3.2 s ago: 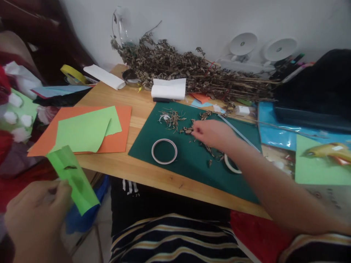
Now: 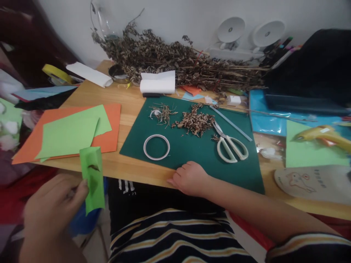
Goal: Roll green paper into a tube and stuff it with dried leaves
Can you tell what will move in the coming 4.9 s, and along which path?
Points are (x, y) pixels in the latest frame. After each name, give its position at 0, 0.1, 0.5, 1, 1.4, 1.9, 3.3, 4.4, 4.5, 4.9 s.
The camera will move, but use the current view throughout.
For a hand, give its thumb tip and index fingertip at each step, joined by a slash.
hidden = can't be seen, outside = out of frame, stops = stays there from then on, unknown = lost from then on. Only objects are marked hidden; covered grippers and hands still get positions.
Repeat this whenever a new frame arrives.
small green paper strip: hidden (100, 180) (167, 171) (184, 168) (181, 169) (184, 166) (185, 176) (185, 161) stops
small dried leaf piece: hidden (101, 167) (167, 155) (176, 152) (181, 150) hidden hidden hidden hidden hidden
right hand: (168, 179)/(181, 181) (174, 168)/(187, 173) (197, 130)/(195, 129) (186, 154)/(185, 155) (185, 154)/(185, 155) (206, 124)/(200, 117) (163, 161)/(164, 138) (191, 162)/(193, 161) (191, 164)/(196, 164) (195, 156)/(192, 156)

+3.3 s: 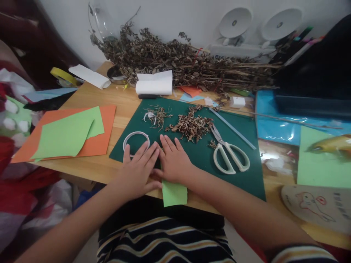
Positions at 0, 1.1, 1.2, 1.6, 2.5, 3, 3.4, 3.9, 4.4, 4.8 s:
small green paper strip: (174, 186) (173, 170) (173, 170) (174, 170) (166, 166) (170, 157) (163, 173) stops
white tape roll: (136, 144) (136, 144) (136, 144) (136, 144) (136, 144) (136, 144) (136, 144) (136, 144) (143, 146) (143, 145)
left hand: (165, 185)/(162, 153) (157, 192)/(162, 178) (156, 189)/(161, 177) (152, 179)/(151, 168) (179, 187)/(169, 163) (168, 179)/(162, 158) (159, 192)/(158, 171) (129, 151)/(124, 143) (136, 143)/(132, 139) (148, 156)/(145, 157)
right hand: (152, 168)/(156, 143) (179, 172)/(183, 170) (180, 174)/(187, 174) (183, 166)/(183, 165) (179, 178)/(167, 165) (171, 205)/(156, 188) (163, 200)/(157, 165) (163, 194)/(157, 165) (165, 181)/(159, 165) (164, 159)/(163, 160)

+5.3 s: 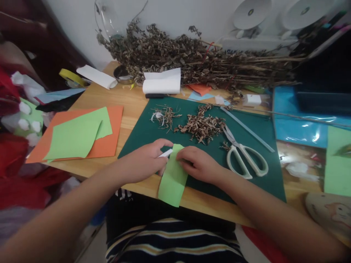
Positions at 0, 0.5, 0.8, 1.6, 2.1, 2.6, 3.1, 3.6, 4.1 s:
white tape roll: (152, 160) (151, 178) (163, 171) (159, 179) (158, 180) (156, 170) (157, 171) (159, 167) hidden
left hand: (164, 161)/(171, 147) (165, 163)/(165, 159) (167, 159)/(167, 152) (169, 162)/(166, 160) (165, 164)/(167, 162) (172, 154)/(166, 161) (163, 160)/(163, 165) (172, 150)/(163, 154) (165, 151)/(162, 157)
right hand: (182, 163)/(176, 163) (182, 161)/(177, 163) (180, 163)/(177, 165) (178, 168)/(172, 164) (177, 159)/(174, 160) (178, 151)/(175, 153) (182, 143)/(178, 143) (185, 154)/(180, 153) (177, 179)/(173, 155)

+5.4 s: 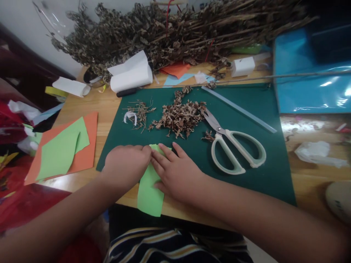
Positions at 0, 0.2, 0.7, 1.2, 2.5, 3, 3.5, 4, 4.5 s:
left hand: (144, 155)/(142, 159) (143, 156)/(141, 160) (141, 157)/(142, 158) (140, 159)/(146, 151) (141, 158)/(144, 155) (139, 160)/(146, 149) (144, 155)/(139, 159) (143, 157)/(144, 154) (143, 158)/(146, 152)

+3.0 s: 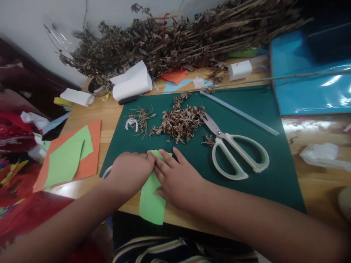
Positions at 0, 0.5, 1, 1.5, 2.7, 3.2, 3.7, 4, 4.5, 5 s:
white tape roll: (112, 173) (112, 175) (114, 174) (113, 174) (111, 175) (110, 175) (112, 176) (117, 182) (127, 191) (129, 189)
left hand: (140, 166)/(148, 155) (145, 161)/(141, 165) (145, 163)/(146, 160) (144, 164)/(147, 158) (137, 165)/(150, 154) (138, 168)/(147, 157) (142, 167)/(145, 163) (137, 170)/(145, 160) (132, 174)/(145, 165) (138, 173)/(144, 169)

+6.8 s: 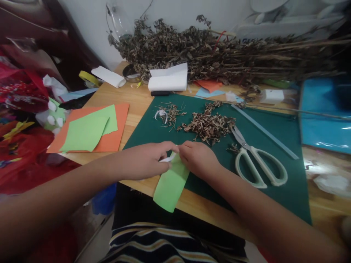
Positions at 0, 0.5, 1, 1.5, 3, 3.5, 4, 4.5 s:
small green paper strip: (173, 181) (181, 186) (167, 190) (173, 198) (181, 176) (175, 169) (160, 154) (186, 166)
white tape roll: (164, 185) (169, 204) (142, 241) (190, 252) (233, 197) hidden hidden hidden
left hand: (170, 164)/(177, 154) (178, 202)/(185, 191) (151, 241)/(163, 206) outside (178, 143)/(168, 148) (156, 155)/(155, 150) (127, 159)/(127, 161) (152, 177)/(163, 171)
right hand: (182, 152)/(178, 154) (190, 158)/(178, 157) (191, 169)/(185, 158) (199, 238)/(192, 237) (221, 165)/(222, 177) (195, 182)/(203, 201) (205, 205)/(233, 236) (169, 193)/(185, 211)

